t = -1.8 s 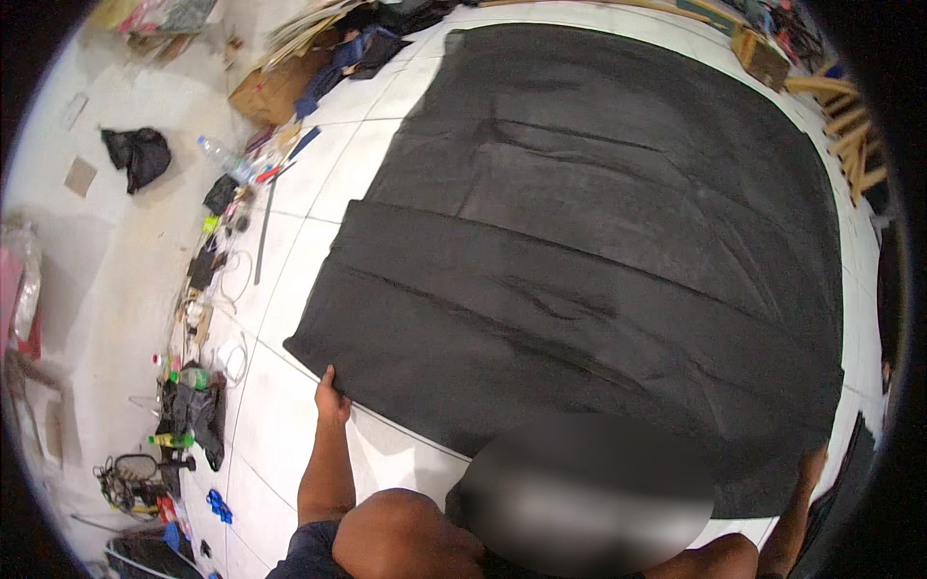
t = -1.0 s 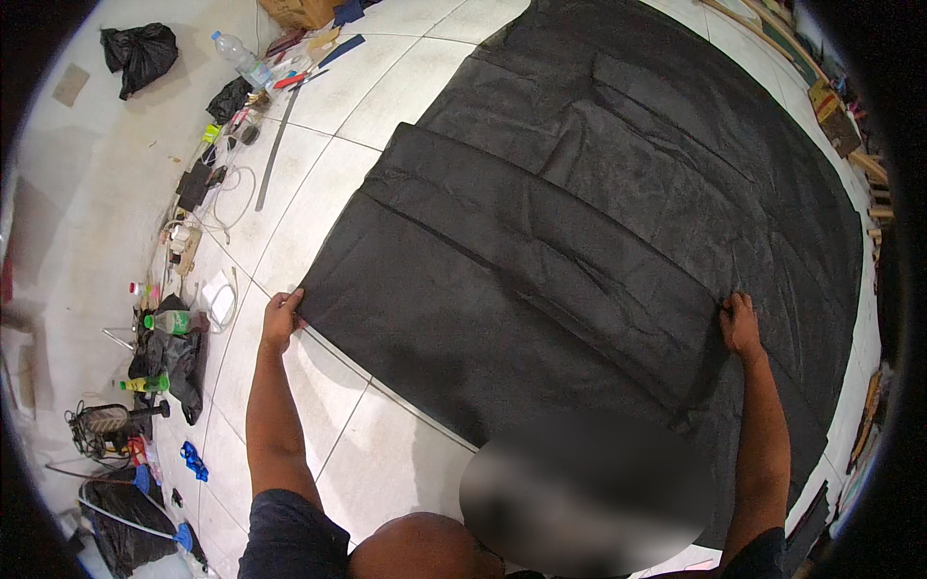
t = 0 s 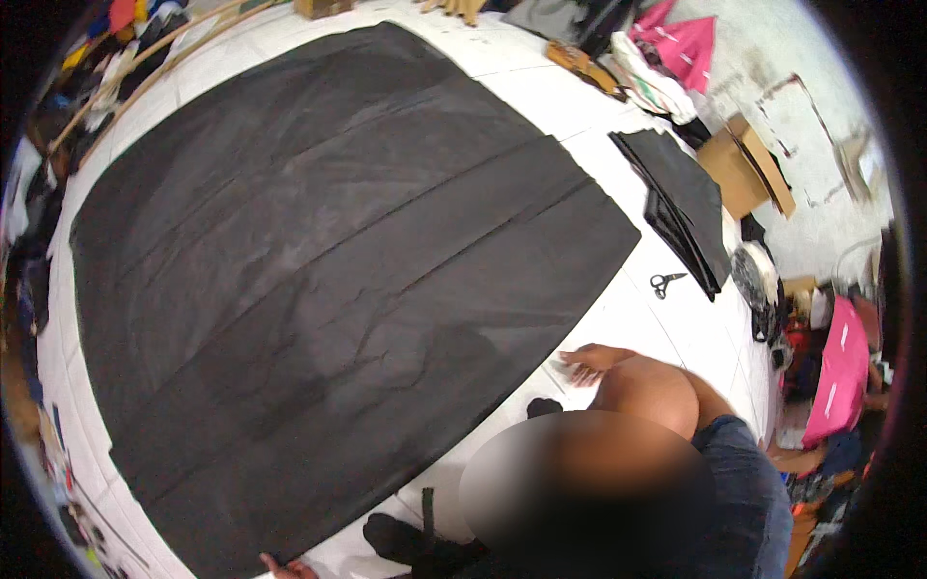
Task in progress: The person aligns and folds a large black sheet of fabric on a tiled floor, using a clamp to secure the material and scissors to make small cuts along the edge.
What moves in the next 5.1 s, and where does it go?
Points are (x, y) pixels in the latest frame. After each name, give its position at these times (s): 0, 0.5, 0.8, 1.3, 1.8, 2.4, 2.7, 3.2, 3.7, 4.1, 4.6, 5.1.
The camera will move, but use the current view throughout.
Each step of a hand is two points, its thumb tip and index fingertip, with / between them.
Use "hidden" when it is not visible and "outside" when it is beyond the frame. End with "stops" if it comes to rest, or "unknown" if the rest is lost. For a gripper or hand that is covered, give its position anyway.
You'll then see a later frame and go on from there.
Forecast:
large black fabric sheet: (326, 282) (397, 248) (459, 231) (469, 225) (463, 223) (455, 223) (459, 225) (416, 247) (344, 281) (321, 299) (359, 351) (303, 268)
left hand: (288, 560)/(264, 554) (199, 463)/(180, 450) (300, 285)/(289, 266) (346, 262)/(331, 256) (349, 265)/(332, 258) (352, 265)/(331, 261) (358, 266)/(338, 258) (273, 404)/(268, 382) (252, 571)/(263, 574) (233, 572)/(236, 564) outside (158, 465)/(125, 453)
right hand: (563, 350)/(571, 362) (603, 296)/(599, 299) (629, 279)/(632, 284) (628, 272)/(631, 278) (630, 277)/(638, 284) (632, 282)/(638, 285) (635, 280)/(642, 287) (622, 290)/(618, 294) (613, 305)/(605, 313) (603, 309)/(601, 310) (689, 274)/(682, 269) (523, 212)/(524, 189)

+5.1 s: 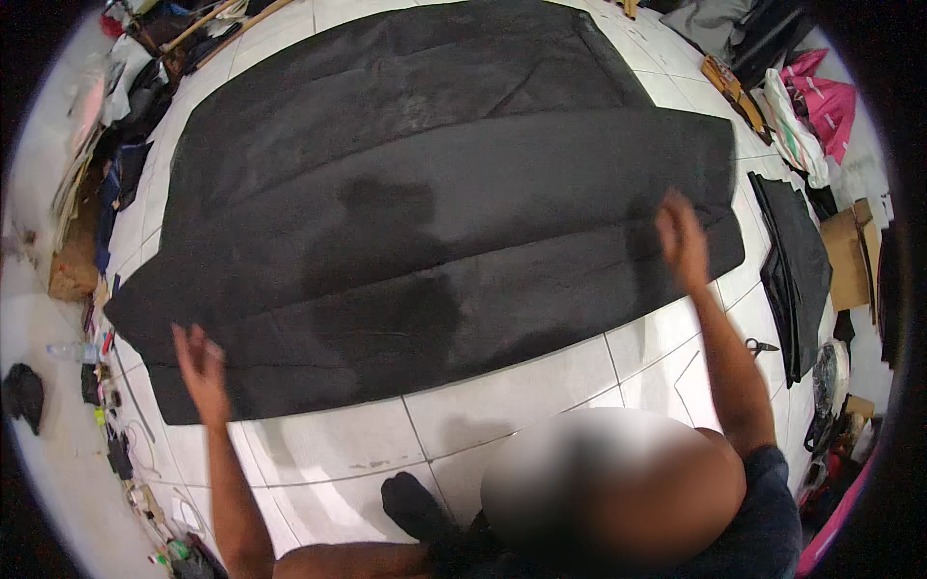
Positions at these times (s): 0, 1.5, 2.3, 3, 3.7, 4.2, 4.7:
large black fabric sheet: (420, 210) (442, 175) (372, 235) (305, 271) (291, 285) (290, 282) (406, 239)
left hand: (204, 360)/(173, 340) (194, 368)/(201, 356) (232, 457)/(239, 445) (211, 475)/(211, 476) (205, 472)/(213, 482) (211, 484)/(218, 491) (239, 475)/(250, 464)
right hand: (654, 223)/(661, 198) (654, 245)/(649, 247) (704, 304)/(697, 304) (506, 228)/(490, 199) (464, 201)/(457, 188) (467, 203)/(458, 190) (637, 396)/(653, 400)

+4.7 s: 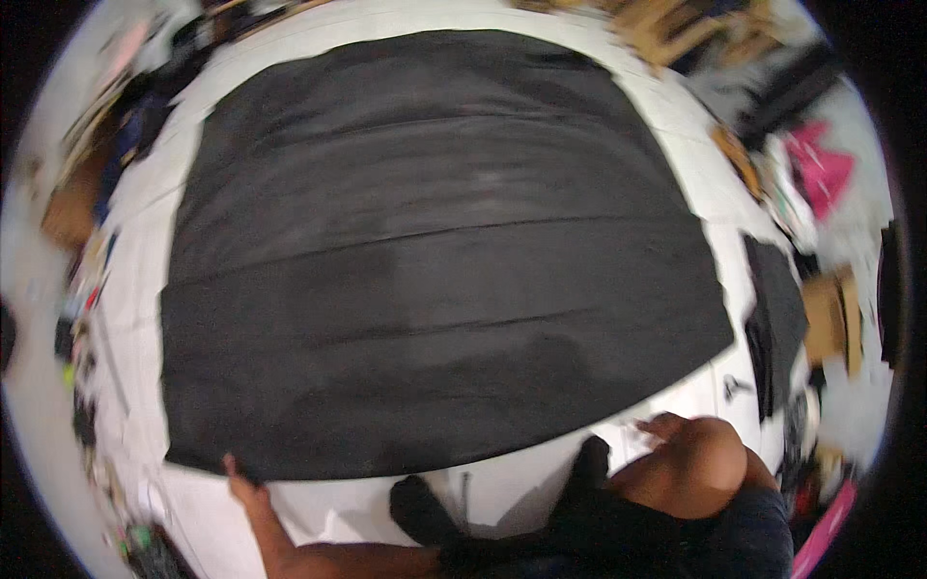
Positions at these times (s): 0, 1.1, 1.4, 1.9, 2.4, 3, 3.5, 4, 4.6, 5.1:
large black fabric sheet: (442, 253) (552, 257) (612, 260) (620, 263) (616, 258) (616, 258) (610, 259) (600, 254) (472, 250) (466, 260)
left hand: (232, 458)/(243, 450) (339, 276)/(323, 250) (471, 236)/(472, 214) (475, 239)/(476, 228) (490, 242)/(489, 229) (553, 331)/(547, 288) unknown
right hand: (637, 422)/(649, 429) (710, 369)/(714, 375) (725, 367)/(726, 370) (721, 371)/(721, 380) (721, 374)/(730, 374) (688, 323)/(703, 313) (693, 353)/(708, 344) (683, 402)/(688, 411) (665, 405)/(657, 401) (691, 401)/(687, 399)

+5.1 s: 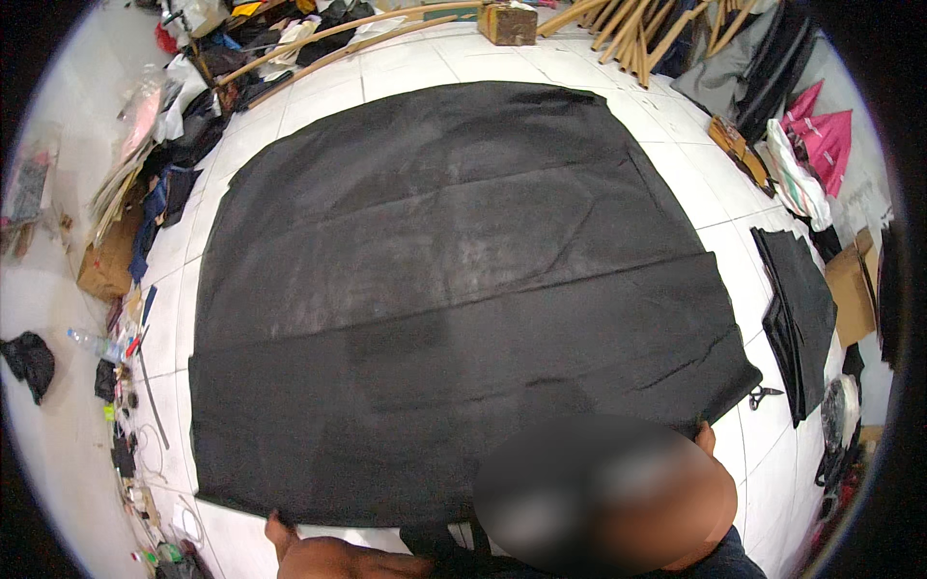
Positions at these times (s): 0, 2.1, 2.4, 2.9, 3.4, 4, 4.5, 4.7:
large black fabric sheet: (456, 304) (460, 287) (460, 290) (505, 284) (467, 310) (478, 258) (470, 241) (472, 231)
left hand: (270, 503)/(274, 498) (249, 495)/(253, 489) (248, 503)/(255, 498) (276, 490)/(280, 488) (251, 524)/(256, 519) (167, 322)/(158, 326) (323, 399)/(295, 368) (321, 385)/(296, 354)
right hand: (703, 415)/(699, 413) (714, 387)/(714, 385) (713, 389)/(711, 389) (720, 399)/(717, 404) (728, 405)/(723, 404) (728, 204)/(742, 203) (582, 351)/(591, 313) (575, 337)/(581, 299)

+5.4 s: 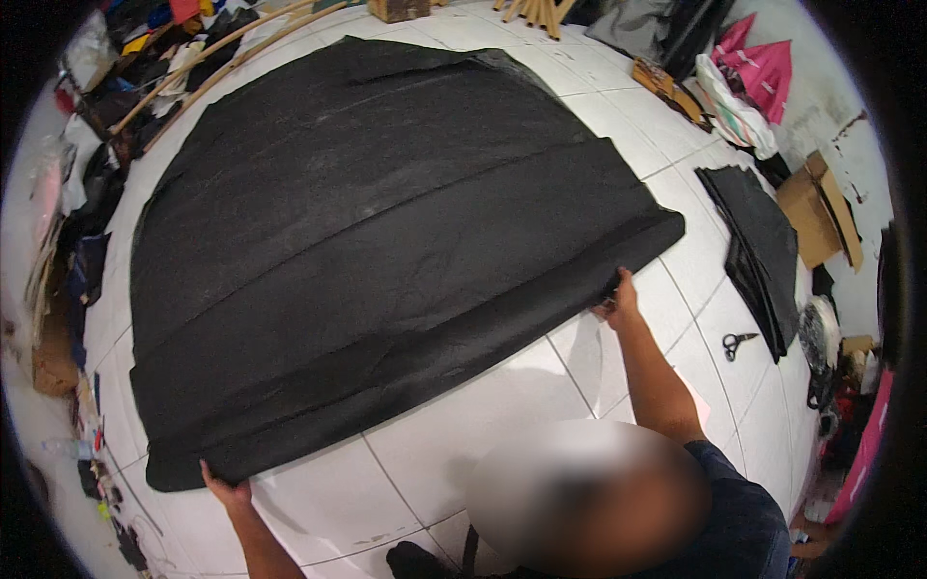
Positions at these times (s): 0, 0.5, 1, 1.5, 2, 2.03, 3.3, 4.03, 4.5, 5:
large black fabric sheet: (384, 246) (374, 249) (379, 275) (391, 292) (397, 296) (417, 293) (295, 363) (273, 368) (313, 337) (422, 303)
left hand: (205, 458)/(215, 444) (185, 453)/(193, 438) (214, 500)/(219, 485) (165, 490)/(169, 476) (234, 518)/(238, 507) (233, 516)/(236, 505) (224, 554)/(227, 549) (227, 557)/(232, 565) (228, 564)/(234, 561) (293, 534)/(276, 518)
right hand: (626, 267)/(611, 275) (630, 245)/(612, 241) (664, 301)/(642, 286) (673, 247)/(667, 244) (679, 310)/(669, 307) (683, 308)/(674, 304) (484, 300)/(465, 271) (433, 275)/(424, 262) (485, 329)/(475, 310) (632, 402)/(630, 416)

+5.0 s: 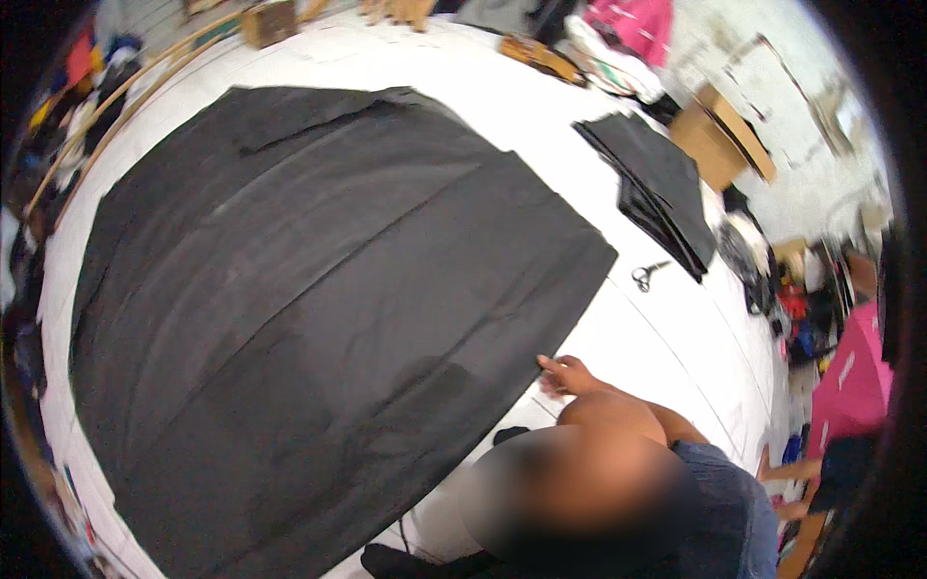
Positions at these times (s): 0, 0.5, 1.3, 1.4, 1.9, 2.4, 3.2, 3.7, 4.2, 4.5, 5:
large black fabric sheet: (319, 311) (370, 286) (421, 252) (417, 254) (389, 272) (411, 261) (304, 317) (298, 348) (196, 226) (115, 140) (257, 257)
left hand: (277, 564)/(257, 554) (189, 446)/(176, 424) (409, 363)/(390, 327) (448, 374)/(425, 338) (410, 342)/(385, 317) (285, 318)/(272, 321) outside outside unknown
right hand: (550, 355)/(555, 370) (609, 273)/(612, 279) (524, 306)/(528, 279) (507, 319)/(507, 288) (612, 256)/(621, 258) (609, 267)/(627, 275) (587, 320)/(585, 327) (621, 312)/(613, 312) (557, 4)/(554, 7) (659, 8)/(653, 8) (542, 207)/(551, 199)

